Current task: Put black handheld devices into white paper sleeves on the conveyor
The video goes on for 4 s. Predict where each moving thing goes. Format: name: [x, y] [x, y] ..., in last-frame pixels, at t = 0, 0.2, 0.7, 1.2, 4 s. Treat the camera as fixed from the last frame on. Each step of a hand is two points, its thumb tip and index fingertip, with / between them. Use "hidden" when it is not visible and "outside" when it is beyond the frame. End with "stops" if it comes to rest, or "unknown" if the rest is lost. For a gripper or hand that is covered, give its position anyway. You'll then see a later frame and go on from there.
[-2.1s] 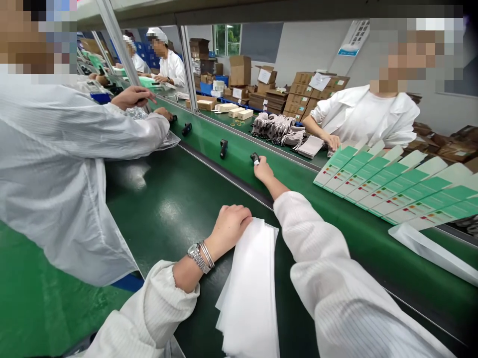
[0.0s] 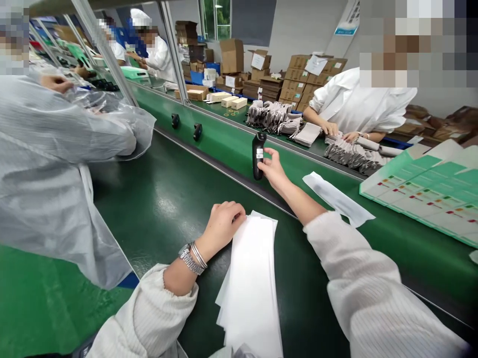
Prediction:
black handheld device: [258, 155] [284, 177] [291, 190] hidden hidden
white paper sleeve: [252, 283] [252, 283] [257, 285] [276, 301] outside
left hand: [244, 215]/[243, 220] [247, 224]/[242, 219] [255, 217]/[253, 219] [263, 207]/[260, 213] [248, 221]/[240, 219]
right hand: [257, 164]/[263, 151] [275, 185]/[289, 159] [275, 194]/[296, 163] [266, 206]/[249, 209] [310, 138]/[308, 122]

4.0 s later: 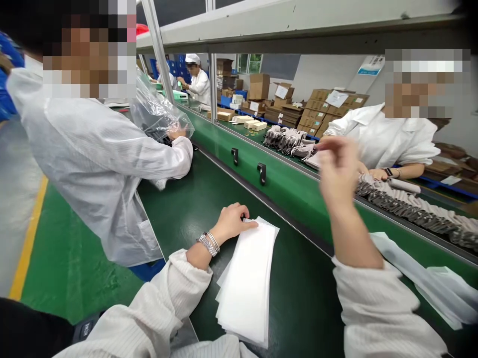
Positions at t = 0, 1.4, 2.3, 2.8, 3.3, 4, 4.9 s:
black handheld device: [235, 156] [235, 156] [260, 170] [281, 195] hidden hidden hidden
white paper sleeve: [248, 278] [252, 263] [351, 224] stops
white paper sleeve: hidden hidden [248, 274] [251, 273] [285, 247] [456, 280] [456, 280]
left hand: [254, 222]/[248, 220] [258, 208]/[256, 213] [257, 214]/[259, 220] [263, 219]/[261, 220] [256, 205]/[255, 210] [254, 208]/[254, 211] [248, 226]/[244, 230]
right hand: [309, 160]/[309, 149] [258, 215]/[249, 218] [261, 176]/[262, 168] [276, 202]/[294, 177] [274, 205]/[266, 212] [283, 205]/[279, 207] [267, 214]/[260, 218]

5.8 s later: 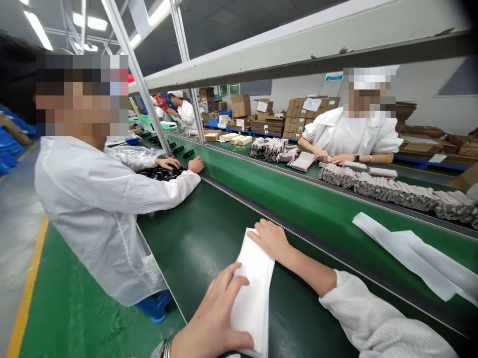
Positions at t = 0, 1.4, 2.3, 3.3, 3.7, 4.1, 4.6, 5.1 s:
left hand: [249, 350]/[249, 291] [255, 220]/[258, 224] [253, 226]/[256, 229] [255, 222]/[258, 225] [256, 222]/[258, 224] [254, 221]/[257, 224] [256, 223]/[257, 226] [256, 226]/[259, 228]
right hand: [251, 231]/[258, 235] [271, 224]/[273, 233] [271, 227]/[272, 235] [273, 223]/[272, 229] [272, 221]/[270, 226] [271, 220]/[269, 226] [272, 221]/[269, 226] [273, 224]/[273, 231]

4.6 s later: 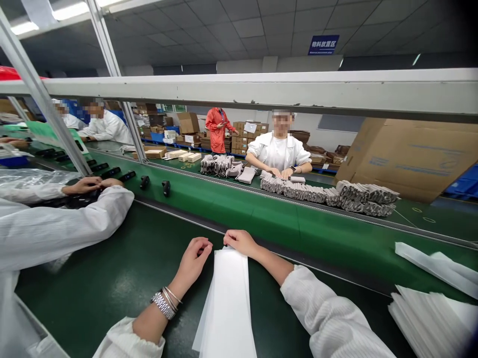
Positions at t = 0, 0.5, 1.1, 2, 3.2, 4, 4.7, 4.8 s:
black handheld device: [166, 188] [166, 188] [166, 188] [166, 188] [166, 188] [214, 213] hidden hidden
white paper sleeve: [230, 303] [230, 303] [230, 303] [230, 303] [230, 303] [230, 303] [234, 275] [244, 245]
left hand: [210, 245]/[212, 247] [211, 249]/[214, 249] [212, 250]/[215, 251] [213, 251]/[216, 250] [218, 249]/[215, 252] [220, 246]/[221, 252] [216, 237]/[216, 242] [218, 240]/[216, 245]
right hand: [227, 239]/[225, 244] [228, 241]/[228, 248] [228, 242]/[229, 249] [229, 241]/[230, 247] [229, 235]/[230, 239] [223, 214]/[233, 197] [224, 229]/[225, 239] [232, 216]/[233, 224]

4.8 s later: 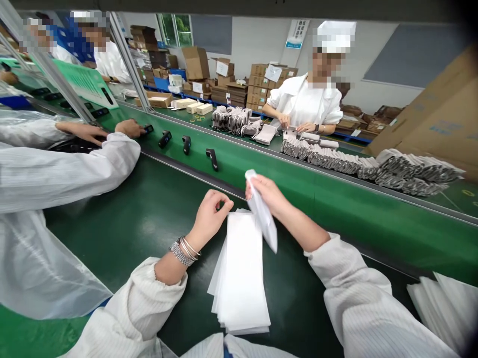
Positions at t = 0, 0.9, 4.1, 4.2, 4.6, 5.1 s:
black handheld device: [212, 159] [243, 170] hidden hidden hidden hidden
black handheld device: [165, 139] [165, 139] [165, 139] [165, 139] [261, 174] [265, 174]
white paper sleeve: [261, 211] [285, 184] hidden hidden hidden hidden
left hand: [231, 202]/[229, 207] [235, 211]/[232, 218] [225, 249]/[227, 245] [221, 243]/[224, 242] [223, 222]/[219, 220] [230, 206]/[230, 212]
right hand: [248, 178]/[249, 187] [237, 178]/[249, 157] unknown

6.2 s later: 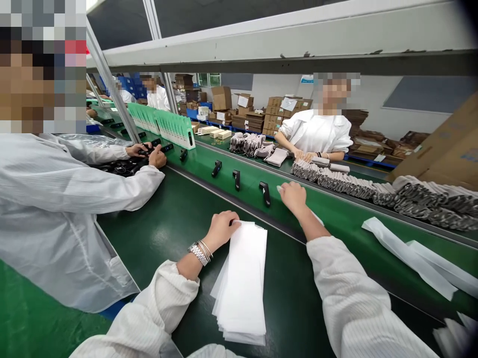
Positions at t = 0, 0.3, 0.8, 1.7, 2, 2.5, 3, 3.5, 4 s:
black handheld device: [265, 193] [263, 187] [253, 201] hidden hidden hidden hidden hidden hidden
black handheld device: [237, 180] [237, 180] [237, 180] [258, 185] [258, 195] hidden hidden hidden hidden
black handheld device: [217, 168] [217, 168] [217, 168] [217, 168] [217, 168] [217, 168] [249, 183] [248, 197] hidden
white paper sleeve: [305, 207] [359, 249] stops
white paper sleeve: [245, 278] [244, 275] [241, 272] [307, 221] stops
white paper sleeve: hidden hidden hidden [236, 272] [237, 274] [256, 229] [285, 206] stops
white paper sleeve: hidden hidden hidden hidden hidden [244, 281] [244, 281] [245, 276] [246, 265]
left hand: [239, 223]/[237, 226] [239, 218]/[242, 222] [250, 217]/[249, 219] [239, 218]/[242, 222] [246, 221]/[245, 222] [236, 209]/[235, 211] [238, 219]/[239, 226] [245, 224]/[242, 224] [238, 208]/[237, 210]
right hand: [280, 188]/[281, 190] [265, 192]/[269, 183] [250, 207]/[252, 193] [259, 190]/[262, 181] [256, 198]/[270, 178] [259, 197]/[256, 202] [251, 189]/[255, 182] [253, 200]/[267, 179] [241, 220]/[239, 219]

